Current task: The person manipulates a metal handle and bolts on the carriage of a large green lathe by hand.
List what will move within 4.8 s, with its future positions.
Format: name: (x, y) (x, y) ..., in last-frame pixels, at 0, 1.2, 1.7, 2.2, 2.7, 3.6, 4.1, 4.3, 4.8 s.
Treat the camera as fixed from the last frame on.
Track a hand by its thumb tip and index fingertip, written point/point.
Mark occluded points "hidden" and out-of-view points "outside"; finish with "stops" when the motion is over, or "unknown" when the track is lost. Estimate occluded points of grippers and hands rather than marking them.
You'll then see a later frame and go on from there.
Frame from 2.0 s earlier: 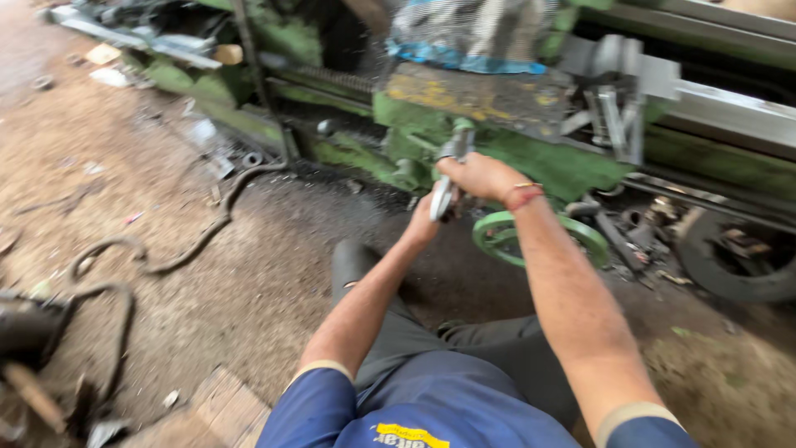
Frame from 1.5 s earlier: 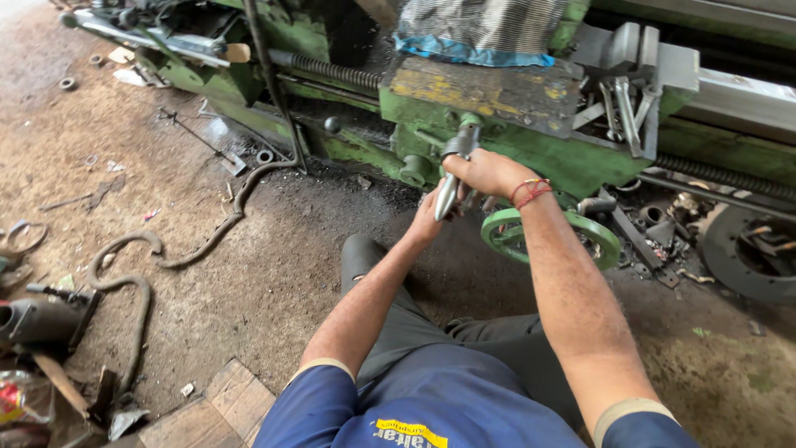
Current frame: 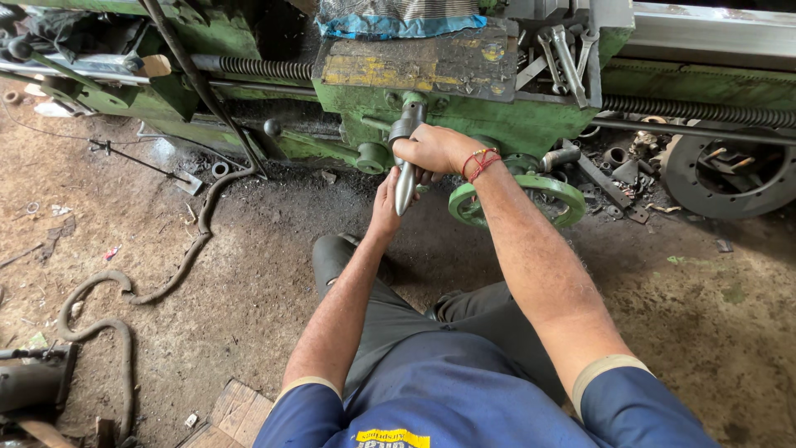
silver ball crank handle: (405, 177) (410, 177) (411, 175) (420, 171) (419, 170) (420, 178) stops
right hand: (400, 148)/(412, 170) (408, 147)/(418, 171) (409, 145)/(414, 167) (415, 147)/(415, 167) (415, 148)/(412, 167) (419, 154)/(423, 172) stops

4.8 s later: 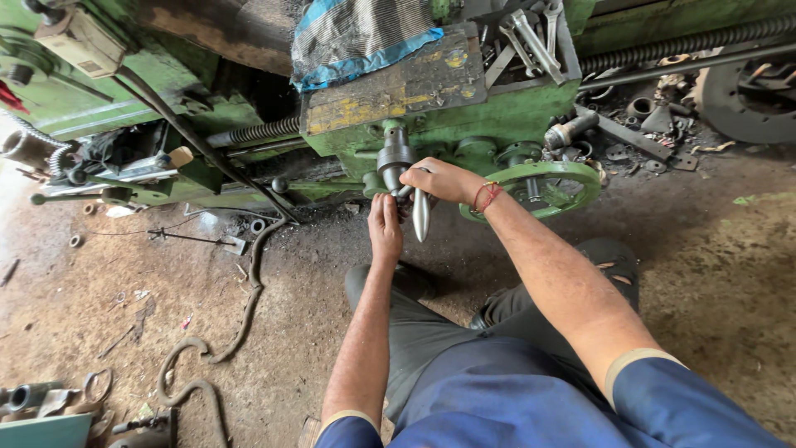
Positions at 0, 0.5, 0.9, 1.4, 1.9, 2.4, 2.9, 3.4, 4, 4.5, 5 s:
right hand: (404, 177)/(412, 193) (407, 176)/(411, 194) (409, 177)/(411, 196) (412, 176)/(413, 194) (414, 178)/(415, 193) (421, 178)/(415, 194) (421, 179)/(416, 198) (423, 178)/(416, 199) stops

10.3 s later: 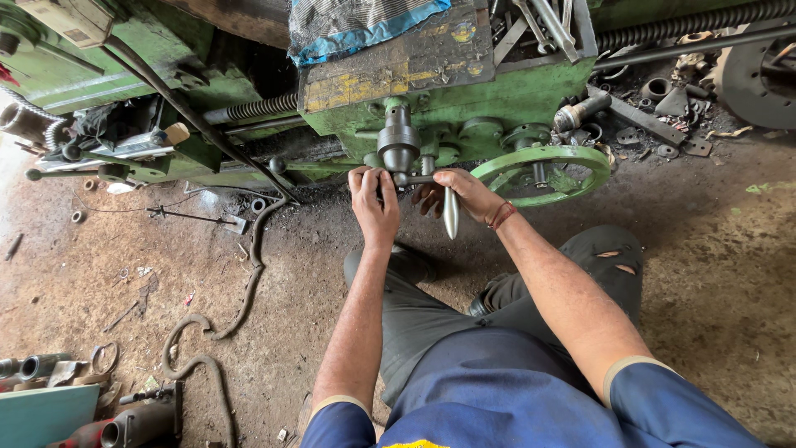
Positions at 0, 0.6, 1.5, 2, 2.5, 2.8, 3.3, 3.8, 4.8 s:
silver ball crank handle: (423, 180) (422, 181) (422, 183) (422, 183) (422, 184) (422, 184) (422, 184) (418, 183) (408, 197)
left hand: (384, 175)/(384, 173) (384, 175)/(382, 172) (386, 174)/(382, 172) (386, 173)/(382, 171) (386, 173)/(382, 171) (386, 173)/(382, 170) (387, 172)/(378, 166) (381, 188)/(422, 183) (412, 184)/(416, 171)
right hand: (438, 175)/(419, 190) (439, 176)/(420, 192) (438, 179)/(422, 194) (437, 178)/(423, 196) (438, 179)/(423, 198) (438, 178)/(424, 198) (439, 179)/(425, 201) (435, 181)/(421, 184) (331, 204)/(336, 189)

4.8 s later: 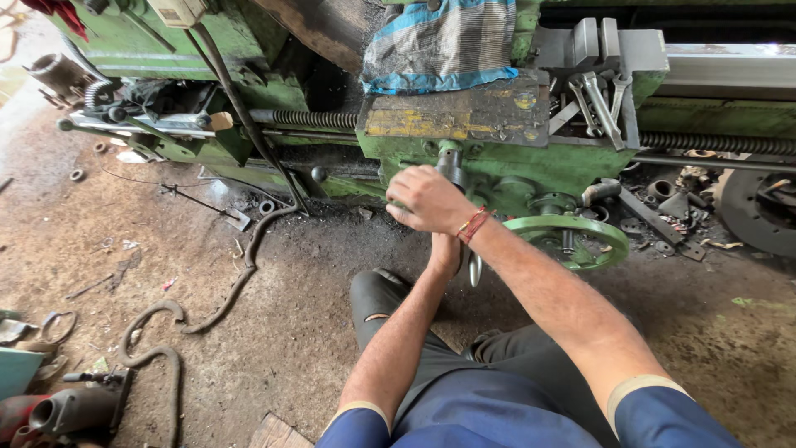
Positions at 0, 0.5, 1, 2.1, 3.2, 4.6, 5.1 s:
left hand: (454, 212)/(456, 201) (462, 216)/(459, 202) (460, 218)/(461, 206) (458, 220)/(461, 211) (468, 211)/(472, 224) (460, 225)/(456, 210) unknown
right hand: (389, 211)/(395, 199) (393, 212)/(410, 207) (392, 207)/(411, 206) (402, 196)/(418, 198) (445, 124)/(458, 126) (406, 198)/(418, 204) (409, 199)/(421, 203)

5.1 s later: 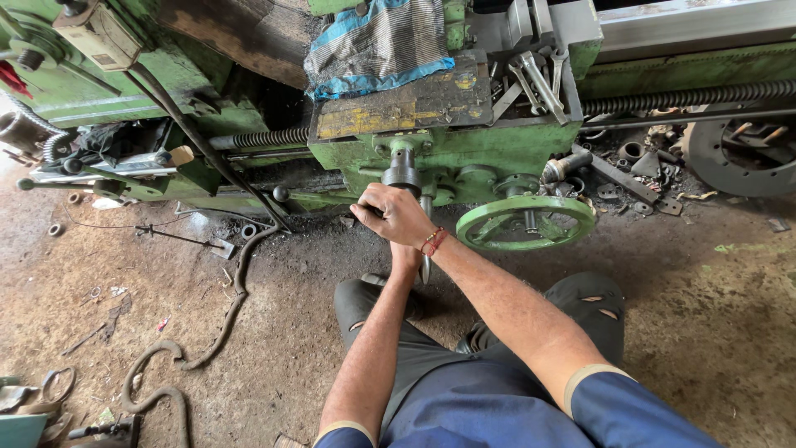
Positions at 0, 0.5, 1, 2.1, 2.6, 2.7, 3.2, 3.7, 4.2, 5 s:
right hand: (354, 210)/(368, 212) (357, 212)/(365, 211) (360, 213)/(366, 210) (365, 212)/(372, 208) (366, 213)/(372, 208) (366, 212)/(373, 208) (368, 212)/(375, 208) (369, 212)/(376, 207) stops

